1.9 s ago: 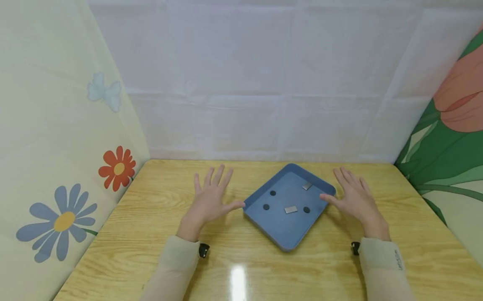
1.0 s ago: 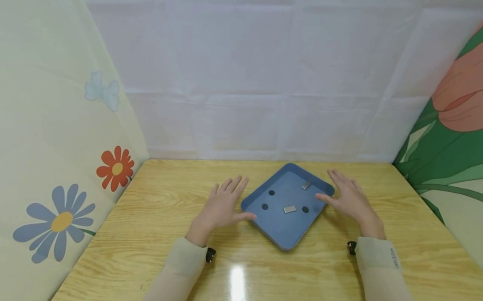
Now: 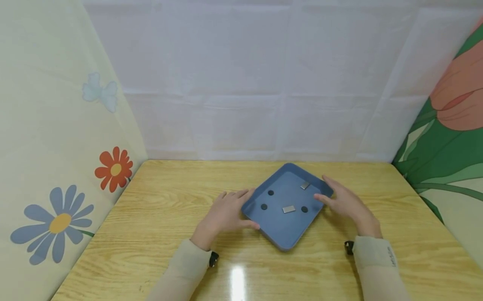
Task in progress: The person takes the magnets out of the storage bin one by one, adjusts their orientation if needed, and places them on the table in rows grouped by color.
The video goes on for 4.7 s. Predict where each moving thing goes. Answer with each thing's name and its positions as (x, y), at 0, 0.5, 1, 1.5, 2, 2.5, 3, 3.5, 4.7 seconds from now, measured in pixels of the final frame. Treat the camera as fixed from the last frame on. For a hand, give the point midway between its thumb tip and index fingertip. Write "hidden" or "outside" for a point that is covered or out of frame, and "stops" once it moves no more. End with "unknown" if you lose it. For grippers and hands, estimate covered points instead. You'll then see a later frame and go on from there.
left hand: (249, 207) (249, 207) (248, 207) (247, 206) (246, 203) (247, 199) (245, 195) (251, 198) (260, 214)
right hand: (311, 185) (311, 187) (312, 187) (314, 187) (317, 188) (318, 189) (321, 192) (324, 193) (322, 200)

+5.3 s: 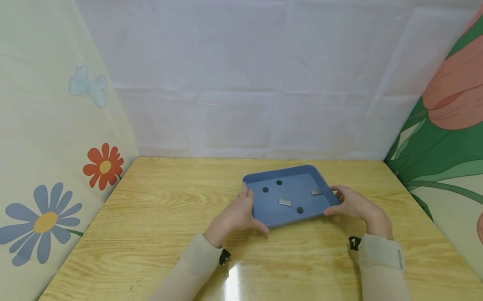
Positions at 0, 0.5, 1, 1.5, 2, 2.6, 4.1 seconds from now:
silver rectangular magnet: (285, 202) (285, 202) (285, 202) (285, 202) (285, 202) (285, 202) (294, 196)
left hand: (252, 208) (250, 202) (252, 200) (256, 198) (267, 191) (275, 194) (282, 200)
right hand: (319, 200) (321, 201) (324, 202) (328, 203) (324, 197) unknown

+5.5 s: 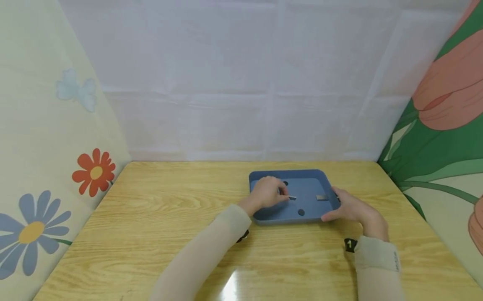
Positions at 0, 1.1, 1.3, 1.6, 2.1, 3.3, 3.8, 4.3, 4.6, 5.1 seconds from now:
silver rectangular magnet: (291, 197) (282, 192) (280, 195) (275, 199) (257, 194) (232, 194) stops
left hand: (280, 199) (270, 195) (269, 198) (264, 201) (246, 198) (222, 195) (221, 197) (222, 196) (221, 195) (225, 190)

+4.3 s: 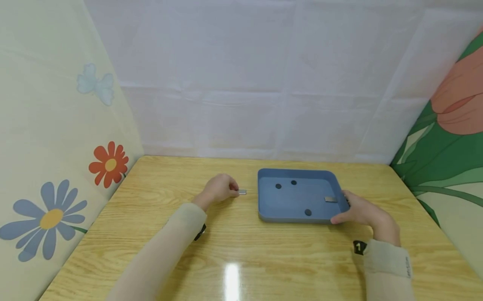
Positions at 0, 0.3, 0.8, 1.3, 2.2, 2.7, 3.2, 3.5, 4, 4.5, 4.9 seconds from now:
left hand: (231, 193) (230, 192) (234, 187) (253, 180) (296, 186) (311, 190) (318, 195) (317, 196) (320, 198) stops

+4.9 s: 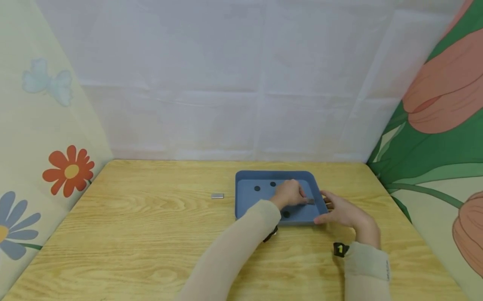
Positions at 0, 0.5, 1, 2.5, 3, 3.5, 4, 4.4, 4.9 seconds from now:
silver rectangular magnet: (309, 201) (309, 201) (301, 192) (259, 176) (234, 179) (208, 184) (193, 191) (191, 197) (191, 198)
left hand: (298, 201) (298, 202) (289, 193) (246, 181) (223, 183) (196, 187) (181, 194) (179, 199) (179, 199)

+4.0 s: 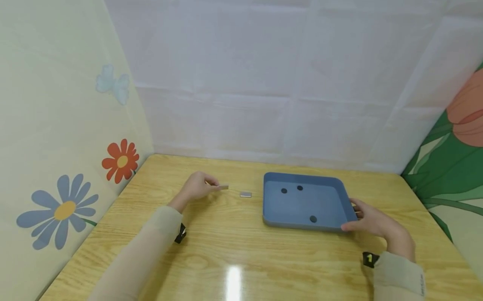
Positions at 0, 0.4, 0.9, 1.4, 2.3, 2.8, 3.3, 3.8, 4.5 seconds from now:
left hand: (212, 189) (210, 194) (210, 194) (210, 193) (221, 188) (244, 186) (273, 196) (292, 208) (304, 216)

